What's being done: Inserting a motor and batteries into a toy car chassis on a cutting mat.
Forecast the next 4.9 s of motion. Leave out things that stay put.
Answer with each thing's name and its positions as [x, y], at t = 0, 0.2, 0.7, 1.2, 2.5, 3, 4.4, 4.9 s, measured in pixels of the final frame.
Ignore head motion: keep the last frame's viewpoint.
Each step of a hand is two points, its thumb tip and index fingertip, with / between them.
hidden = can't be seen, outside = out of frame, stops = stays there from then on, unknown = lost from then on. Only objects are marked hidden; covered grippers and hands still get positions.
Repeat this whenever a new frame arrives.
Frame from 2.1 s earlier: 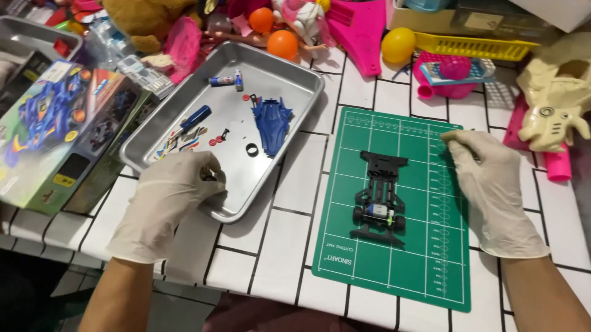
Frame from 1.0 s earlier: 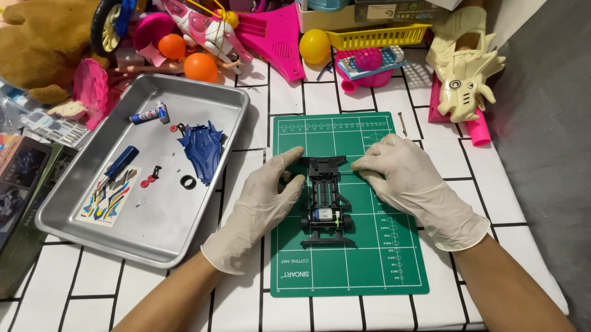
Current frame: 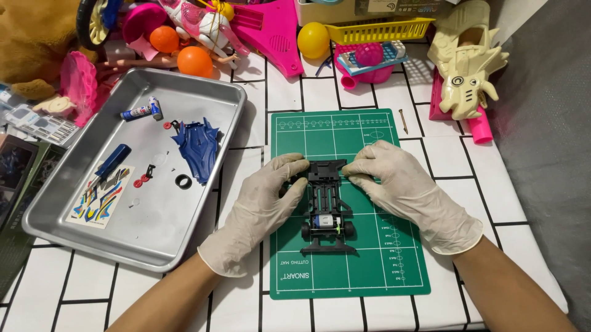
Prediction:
left hand: [304, 179]/[311, 160] [303, 180]/[310, 160] [301, 180]/[305, 162] [301, 179]/[307, 164] [301, 176]/[305, 161] [298, 173]/[302, 158] [294, 168]/[294, 153] [293, 168]/[292, 152]
right hand: [352, 174]/[346, 175] [348, 179]/[346, 171] [351, 183]/[344, 173] [350, 185]/[342, 177] [342, 185]/[336, 171] [338, 185]/[333, 169] [333, 176]/[340, 160] [336, 176]/[341, 162]

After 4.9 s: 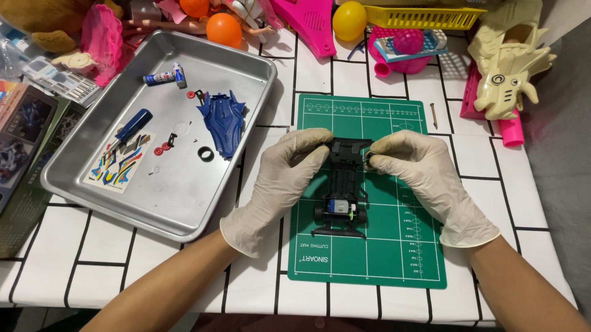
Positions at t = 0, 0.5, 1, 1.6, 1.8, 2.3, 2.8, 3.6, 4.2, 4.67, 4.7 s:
black wheel with metal axle: [368, 160] [369, 158] [369, 158] [369, 159] [370, 159] [370, 158] [376, 153] stops
left hand: [326, 150]/[326, 134] [327, 150]/[326, 135] [327, 151]/[328, 135] [327, 151]/[327, 135] [327, 151]/[327, 135] [326, 150]/[327, 134] [328, 146]/[330, 131] [340, 165]/[342, 165] stops

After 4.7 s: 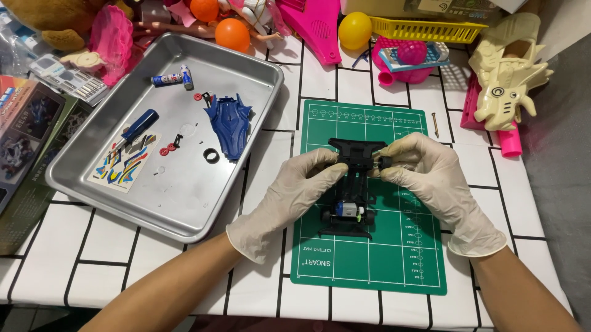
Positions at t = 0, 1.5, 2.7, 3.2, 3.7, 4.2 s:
black toy car chassis: [352, 188] [358, 187] [356, 172] [353, 178] [354, 187] [358, 181]
small black wheel hub: hidden [329, 172] [330, 158] [330, 163] [330, 166] [338, 156]
black wheel with metal axle: [384, 162] [393, 167] [393, 154] [384, 163] [382, 168] [383, 158]
left hand: [347, 167]/[345, 170] [350, 174]/[349, 163] [342, 164]/[341, 165] [343, 171]/[342, 165] [346, 173]/[344, 165] [340, 158]/[345, 154]
right hand: [377, 172]/[383, 150] [386, 177]/[390, 155] [395, 161]/[394, 150] [383, 173]/[391, 159] [381, 179]/[384, 162] [379, 168]/[384, 151]

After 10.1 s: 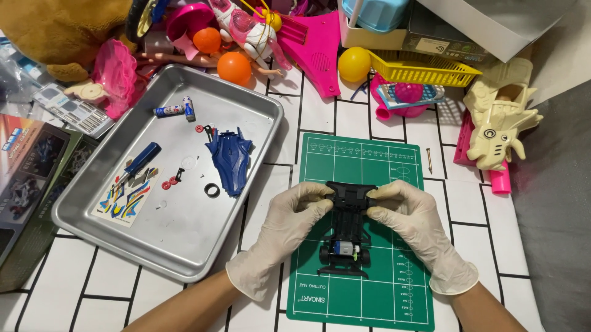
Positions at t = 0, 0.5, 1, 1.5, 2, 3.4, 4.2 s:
black toy car chassis: [348, 228] [347, 225] [356, 227] [374, 232] [379, 227] [380, 205] [377, 210]
black rubber tire ring: [211, 190] [211, 190] [211, 190] [211, 190] [214, 189] [349, 226] [349, 231]
small black wheel hub: [330, 197] [330, 195] [341, 199] [356, 204] [361, 200] [367, 173] [363, 178]
black wheel with metal axle: [372, 202] [371, 201] [385, 201] [399, 208] [405, 205] [405, 186] [405, 188]
left hand: [335, 201]/[332, 188] [334, 202]/[330, 186] [345, 206]/[340, 188] [354, 219]/[348, 195] [220, 201]/[224, 184] [358, 233]/[352, 229] [351, 241]/[351, 230]
right hand: [366, 210]/[371, 192] [365, 211]/[374, 189] [364, 208]/[367, 170] [357, 216]/[371, 175] [362, 209]/[377, 178] [372, 177]/[381, 155] [366, 182]/[380, 156]

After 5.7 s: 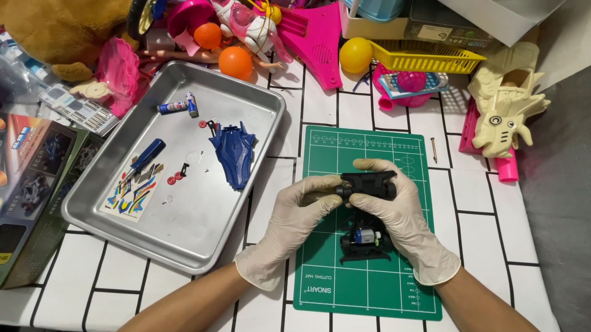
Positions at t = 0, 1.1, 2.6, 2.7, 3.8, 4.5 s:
right hand: [347, 199]/[359, 163] [343, 201]/[355, 169] [341, 200]/[355, 175] [340, 201]/[354, 176] [343, 202]/[358, 178] [344, 202]/[360, 178]

